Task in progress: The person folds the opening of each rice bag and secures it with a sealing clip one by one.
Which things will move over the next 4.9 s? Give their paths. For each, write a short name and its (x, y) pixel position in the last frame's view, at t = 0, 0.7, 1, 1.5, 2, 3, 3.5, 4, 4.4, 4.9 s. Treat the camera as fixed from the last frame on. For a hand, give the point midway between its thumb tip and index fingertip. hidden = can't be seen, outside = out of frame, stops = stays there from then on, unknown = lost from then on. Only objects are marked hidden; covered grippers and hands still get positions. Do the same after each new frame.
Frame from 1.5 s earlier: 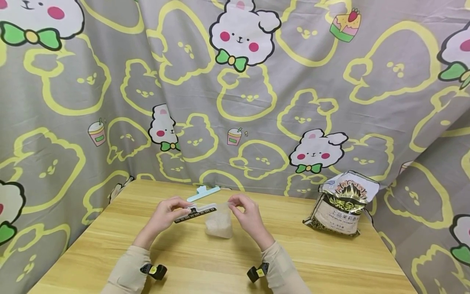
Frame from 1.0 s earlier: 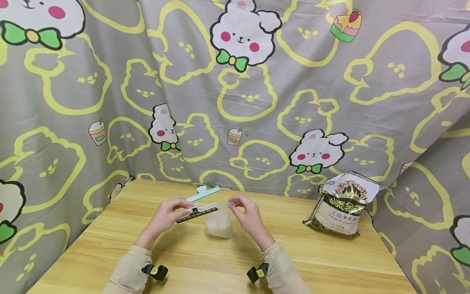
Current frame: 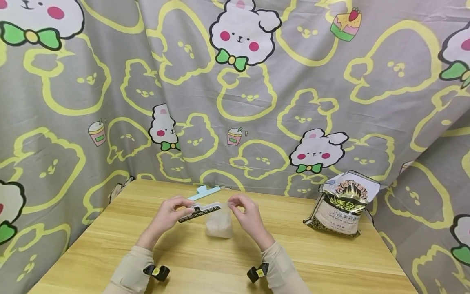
black sealing clip: (199, 212) (202, 213) (203, 212) (203, 212) (203, 211) (203, 212) (205, 212) (206, 211) stops
left hand: (193, 209) (197, 209) (197, 208) (198, 207) (197, 209) (196, 208) (199, 210) (200, 209) stops

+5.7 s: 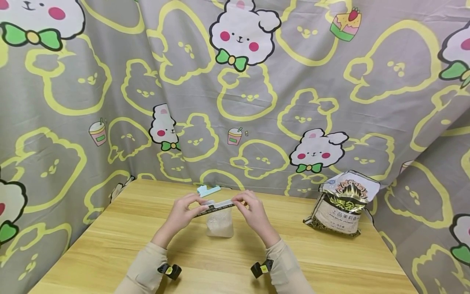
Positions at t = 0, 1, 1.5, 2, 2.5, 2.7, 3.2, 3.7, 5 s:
black sealing clip: (213, 209) (214, 208) (214, 207) (214, 208) (214, 208) (215, 208) (216, 207) (218, 207) (223, 204)
left hand: (207, 208) (208, 207) (208, 206) (208, 206) (208, 206) (208, 206) (209, 206) (212, 205) (215, 203)
right hand: (233, 203) (233, 201) (236, 199) (232, 210) (231, 214) stops

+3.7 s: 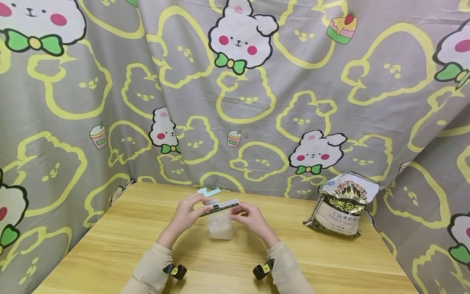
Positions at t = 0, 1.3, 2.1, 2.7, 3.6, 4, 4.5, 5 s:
left hand: (212, 207) (215, 205) (216, 202) (214, 201) (206, 196) (205, 194) (208, 188) (222, 184)
right hand: (231, 216) (231, 216) (230, 216) (231, 214) (246, 203) (259, 197) (278, 191) (298, 188)

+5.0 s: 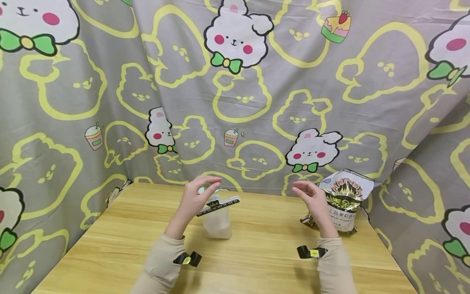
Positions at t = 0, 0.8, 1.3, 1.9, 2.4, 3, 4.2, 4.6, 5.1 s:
left hand: (220, 183) (251, 184) (272, 187) (294, 193) (303, 195) (309, 193) (316, 190) (321, 188) (323, 189)
right hand: (295, 187) (331, 193) (348, 197) (360, 200) (368, 198) (372, 192) (367, 193) stops

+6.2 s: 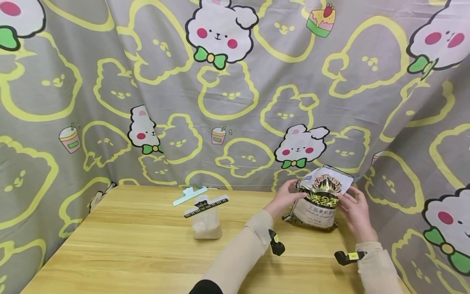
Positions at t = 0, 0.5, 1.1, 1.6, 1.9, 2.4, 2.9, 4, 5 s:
large printed rice bag: (319, 199) (313, 200) (301, 201) (294, 202) (291, 202) (286, 204) (284, 206) (277, 214) (275, 216)
left hand: (304, 187) (295, 186) (283, 186) (275, 188) (272, 189) (268, 192) (265, 194) (257, 203) (254, 205)
right hand: (347, 192) (341, 190) (330, 190) (321, 191) (318, 191) (314, 193) (311, 196) (306, 204) (306, 206)

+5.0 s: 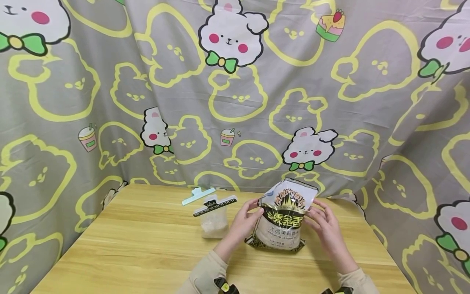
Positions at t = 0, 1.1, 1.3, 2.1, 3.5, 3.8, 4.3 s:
left hand: (261, 205) (262, 193) (262, 193) (265, 198) stops
right hand: (313, 208) (308, 179) (299, 179) (288, 180) (285, 187) stops

